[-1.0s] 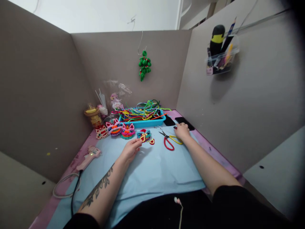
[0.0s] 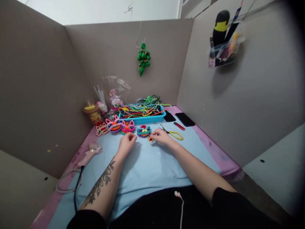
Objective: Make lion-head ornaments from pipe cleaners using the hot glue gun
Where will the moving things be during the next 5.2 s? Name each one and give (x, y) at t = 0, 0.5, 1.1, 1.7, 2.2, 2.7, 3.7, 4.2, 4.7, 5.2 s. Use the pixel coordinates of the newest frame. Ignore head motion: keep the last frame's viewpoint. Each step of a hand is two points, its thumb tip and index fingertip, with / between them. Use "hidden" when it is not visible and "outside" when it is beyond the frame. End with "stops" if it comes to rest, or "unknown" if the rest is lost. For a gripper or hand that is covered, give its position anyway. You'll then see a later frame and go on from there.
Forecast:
pink hot glue gun: (91, 153) (91, 153) (91, 153) (91, 153) (91, 153) (91, 153) (100, 136) (124, 139) hidden hidden
red and yellow pipe-cleaner ear: (151, 139) (144, 147) (144, 147) (144, 147) (144, 147) (144, 147) (144, 147) (144, 146) (142, 147) (139, 144)
left hand: (137, 137)/(135, 139) (128, 138)/(129, 137) (129, 143)/(130, 143) (137, 135)/(138, 132) (130, 133)/(128, 126) unknown
right hand: (151, 136)/(151, 138) (151, 137)/(152, 134) (149, 137)/(149, 137) (138, 131)/(138, 132) (146, 115)/(144, 114) (156, 131)/(156, 133) (147, 141)/(145, 141) (142, 152)/(144, 145) (141, 153)/(141, 146) (139, 147)/(139, 141)

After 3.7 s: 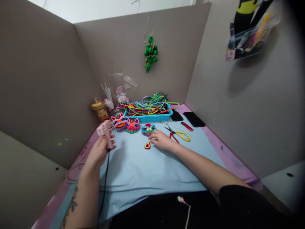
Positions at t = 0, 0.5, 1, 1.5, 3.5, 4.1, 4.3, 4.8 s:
pink hot glue gun: (105, 132) (128, 136) hidden hidden (134, 145) stops
red and yellow pipe-cleaner ear: (148, 146) (148, 144) (145, 146) (143, 143) (152, 134) (153, 132) stops
left hand: (107, 134)/(111, 135) (139, 143)/(135, 138) unknown
right hand: (152, 140)/(149, 140) (146, 150)/(148, 144) (145, 152)/(145, 145) (143, 145)/(143, 139) (155, 133)/(153, 133) (156, 132)/(155, 131) (156, 131)/(155, 131) (156, 133)/(155, 134)

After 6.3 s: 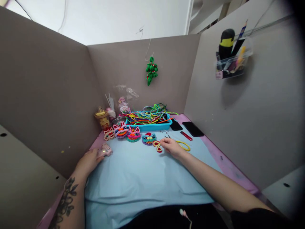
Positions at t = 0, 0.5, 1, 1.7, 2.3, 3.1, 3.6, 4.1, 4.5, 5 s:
red and yellow pipe-cleaner ear: (156, 144) (155, 130) (156, 131) (155, 133) (158, 136) (158, 139) (158, 139) (157, 139) (155, 135) (156, 136)
teal pipe-cleaner lion head: (149, 139) (149, 139) (151, 139) (150, 137) (152, 140) (154, 142) (154, 143) (153, 143) stops
left hand: (103, 157)/(100, 154) (140, 143)/(140, 138) (147, 139)/(145, 135) (148, 137)/(146, 134) (150, 143)/(147, 130) stops
right hand: (160, 144)/(161, 145) (158, 131)/(159, 132) (159, 132)/(160, 133) (157, 134)/(159, 135) (161, 134)/(162, 137) (160, 136)/(160, 138) (159, 137)/(162, 139) (159, 136)/(160, 139) (158, 133)/(158, 134) (158, 134)/(159, 137)

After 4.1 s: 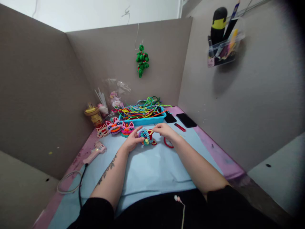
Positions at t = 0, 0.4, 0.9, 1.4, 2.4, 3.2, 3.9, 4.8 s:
red and yellow pipe-cleaner ear: (150, 132) (149, 129) (149, 130) (149, 131) (148, 131) (149, 130) (149, 130) (138, 125)
teal pipe-cleaner lion head: (145, 137) (144, 135) (145, 135) (145, 135) (145, 136) (145, 135) (145, 135) (144, 130)
left hand: (144, 139)/(143, 127) (144, 137)/(141, 126) (144, 137)/(141, 126) (145, 138)/(142, 127) (145, 138)/(142, 127) (145, 137)/(142, 126) (145, 137)/(142, 126) (143, 133)/(140, 128)

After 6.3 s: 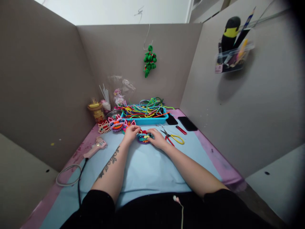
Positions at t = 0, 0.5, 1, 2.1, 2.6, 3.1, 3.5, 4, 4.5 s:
left hand: (141, 129)/(140, 129) (141, 130)/(141, 131) (141, 131)/(141, 132) (138, 131)/(138, 131) (138, 131)/(139, 132) (137, 129)/(137, 127) (140, 147)/(135, 127) (135, 136)/(136, 126) (137, 133)/(143, 131)
right hand: (148, 139)/(145, 133) (148, 139)/(144, 133) (148, 139)/(144, 134) (147, 140)/(144, 133) (147, 140)/(144, 134) (156, 134)/(153, 133) (153, 144)/(154, 140) (155, 143)/(153, 140) (154, 143)/(150, 139)

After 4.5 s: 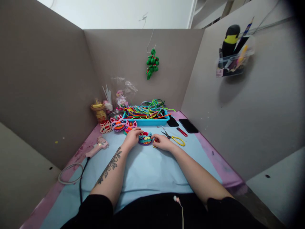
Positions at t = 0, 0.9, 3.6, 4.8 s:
pink hot glue gun: (98, 147) (98, 147) (138, 140) (140, 143)
red and yellow pipe-cleaner ear: (154, 144) (155, 144) (156, 132) (153, 135)
left hand: (138, 133)/(144, 132) (136, 136)/(139, 126) (141, 147)/(141, 141) (146, 153)/(149, 135)
right hand: (155, 144)/(151, 140) (155, 144)/(152, 140) (159, 133)/(159, 131) (156, 135)/(157, 133)

